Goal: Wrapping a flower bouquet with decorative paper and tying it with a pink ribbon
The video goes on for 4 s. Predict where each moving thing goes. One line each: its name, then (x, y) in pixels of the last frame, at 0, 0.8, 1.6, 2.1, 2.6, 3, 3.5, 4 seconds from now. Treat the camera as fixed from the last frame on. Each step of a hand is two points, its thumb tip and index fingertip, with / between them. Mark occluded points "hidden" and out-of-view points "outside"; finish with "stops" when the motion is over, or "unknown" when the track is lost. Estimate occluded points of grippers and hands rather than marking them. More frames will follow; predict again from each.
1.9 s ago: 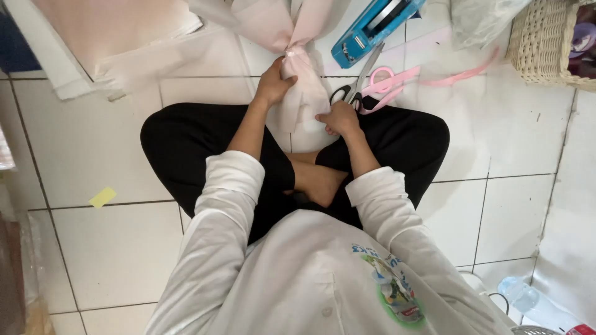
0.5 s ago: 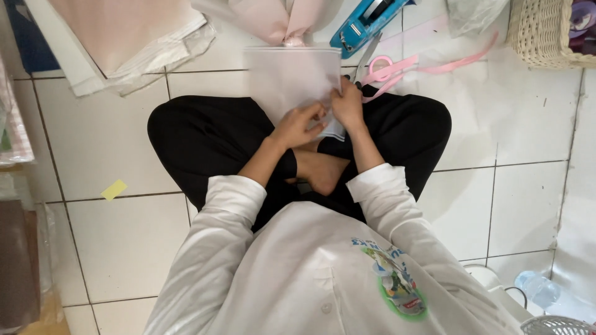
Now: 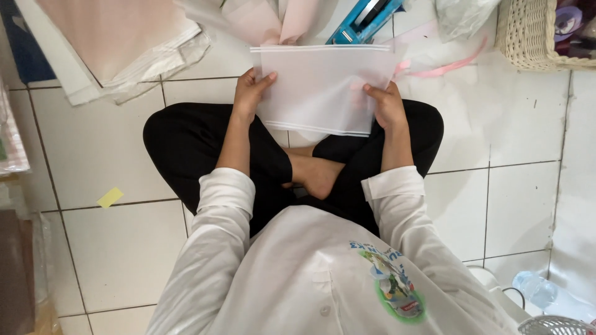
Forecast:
translucent white-edged wrapping sheet: (321, 90) (323, 80) (319, 80) (321, 76) (313, 84) (315, 85) (294, 71) (268, 57)
black-handled scissors: (353, 66) (353, 66) (353, 66) (353, 66) (353, 66) (353, 66) (350, 75) (346, 78)
left hand: (275, 75)/(271, 72) (279, 75)/(280, 80) (268, 70)/(272, 73) (276, 80)/(277, 76) (295, 93)/(289, 84) (287, 82)/(288, 79) (279, 77)/(279, 81) (259, 62)/(262, 68)
right hand: (366, 86)/(367, 72) (359, 76)/(366, 70) (375, 70)/(373, 69) (376, 70)/(372, 70) (354, 78)/(351, 82) (344, 81)/(341, 83) (344, 84)/(351, 89) (346, 95)/(345, 89)

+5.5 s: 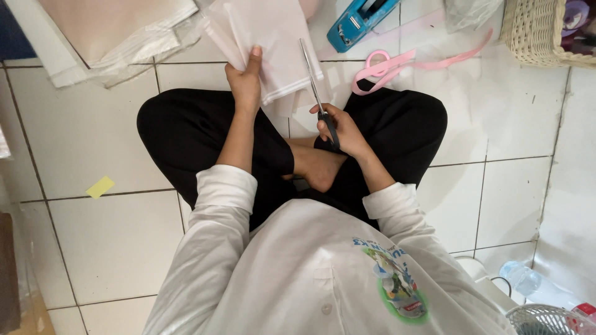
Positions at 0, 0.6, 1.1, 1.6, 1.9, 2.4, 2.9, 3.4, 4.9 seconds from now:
translucent white-edged wrapping sheet: (267, 47) (281, 54) (290, 59) (299, 68) (307, 78) (296, 70) (289, 64) (263, 64) (309, 72)
translucent wrapping sheet offcut: hidden hidden hidden hidden hidden hidden hidden (312, 48) (376, 48)
black-handled scissors: (319, 100) (323, 92) (329, 89) (338, 85) (345, 82) (367, 86) (378, 84) stops
left hand: (256, 49)/(258, 55) (274, 60)/(274, 65) (283, 67)/(283, 75) (300, 71)/(284, 79) (304, 83)/(292, 88) (293, 71)/(281, 74) (287, 67)/(278, 70) (241, 52)/(224, 57) (281, 72)/(280, 72)
right hand: (314, 123)/(312, 115) (319, 110)/(315, 107) (323, 103)/(316, 101) (329, 99)/(323, 96) (338, 94)/(331, 93) (350, 90)/(359, 90) (335, 85)/(338, 91) (368, 69)/(366, 71) (334, 72)/(336, 59)

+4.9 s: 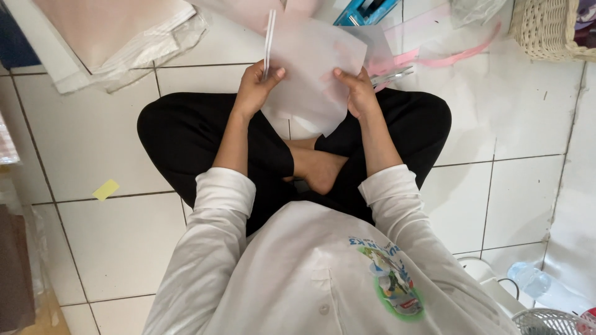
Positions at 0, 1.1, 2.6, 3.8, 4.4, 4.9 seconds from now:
flower bouquet wrapped in pink paper: (281, 13) (281, 13) hidden (284, 10) (283, 2) outside
translucent white-edged wrapping sheet: (312, 73) (300, 71) (278, 61) (286, 83) (294, 84) (297, 82)
left hand: (283, 73)/(283, 74) (265, 72)/(269, 77) (247, 56)/(252, 57) (286, 75)/(284, 51) (311, 74)/(295, 43) (278, 43)/(247, 27)
right hand: (337, 72)/(339, 59) (352, 64)/(349, 66) (331, 96)/(326, 96) (301, 34)/(304, 38) (296, 33)/(296, 31) (314, 23)/(315, 11)

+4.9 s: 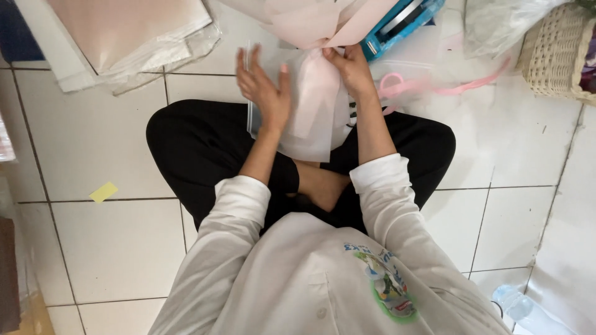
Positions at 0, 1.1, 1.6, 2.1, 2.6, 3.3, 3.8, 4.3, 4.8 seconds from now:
flower bouquet wrapped in pink paper: (321, 33) (330, 40) (320, 49) (333, 43) (337, 46) (347, 48) (349, 51) (345, 52) (343, 52)
translucent white-edged wrapping sheet: (303, 104) (314, 117) (317, 119) (326, 121) (330, 116) (334, 124) (335, 127) (332, 127) (329, 126)
left hand: (287, 66)/(257, 49) (312, 57)/(317, 47) (333, 76)/(326, 58) (328, 63)/(327, 63) (328, 65)/(318, 45) (306, 76)/(324, 60) (321, 72)/(326, 69) (324, 74)/(318, 59) (328, 77)/(321, 72)
right hand: (324, 50)/(325, 38) (338, 67)/(333, 49) (331, 69)/(330, 55) (347, 55)/(341, 53) (343, 62)/(343, 47) (358, 67)/(353, 54) (357, 72)/(353, 56) stops

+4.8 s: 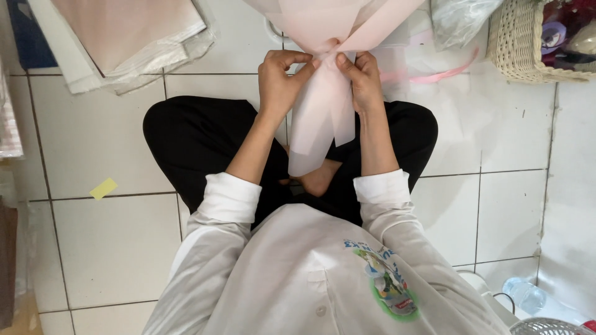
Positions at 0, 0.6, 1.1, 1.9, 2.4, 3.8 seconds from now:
flower bouquet wrapped in pink paper: (328, 37) (325, 36) (329, 40) (311, 64) (299, 48) (229, 49)
translucent white-edged wrapping sheet: (320, 114) (319, 110) (317, 114) (315, 131) (313, 122) (283, 102)
left hand: (316, 65)/(309, 61) (311, 55)/(315, 56) (315, 61)/(316, 54) (331, 77)/(332, 56) (313, 69)/(314, 56) (255, 59)/(254, 46)
right hand: (340, 58)/(338, 48) (336, 55)/(336, 47) (337, 60)/(338, 49) (336, 86)/(330, 65) (322, 63)/(323, 49) (327, 129)/(328, 136)

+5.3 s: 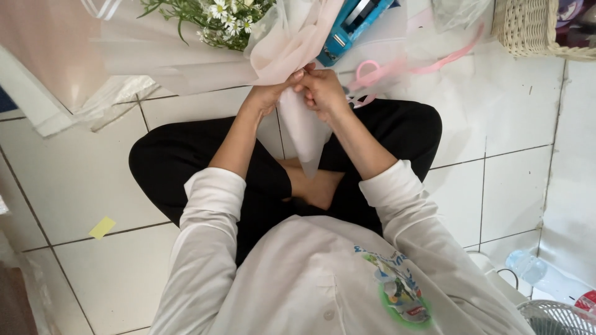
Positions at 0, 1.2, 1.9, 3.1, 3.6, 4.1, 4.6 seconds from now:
flower bouquet wrapped in pink paper: (275, 58) (265, 77) (272, 72) (291, 69) (308, 65) stops
translucent white-edged wrapping sheet: (304, 126) (319, 142) (304, 142) (308, 148) (316, 144) (312, 135) (306, 130)
left hand: (308, 70)/(302, 59) (289, 92)/(297, 61) (286, 96)/(290, 84) (316, 89)/(293, 79) (283, 78)/(291, 67) (293, 88)/(290, 73) (293, 83)/(273, 54)
right hand: (295, 73)/(298, 87) (358, 32)/(353, 42) (307, 91)/(310, 88) (302, 94)/(306, 71) (328, 87)/(325, 61) (319, 80)/(320, 66) (315, 81)/(327, 64)

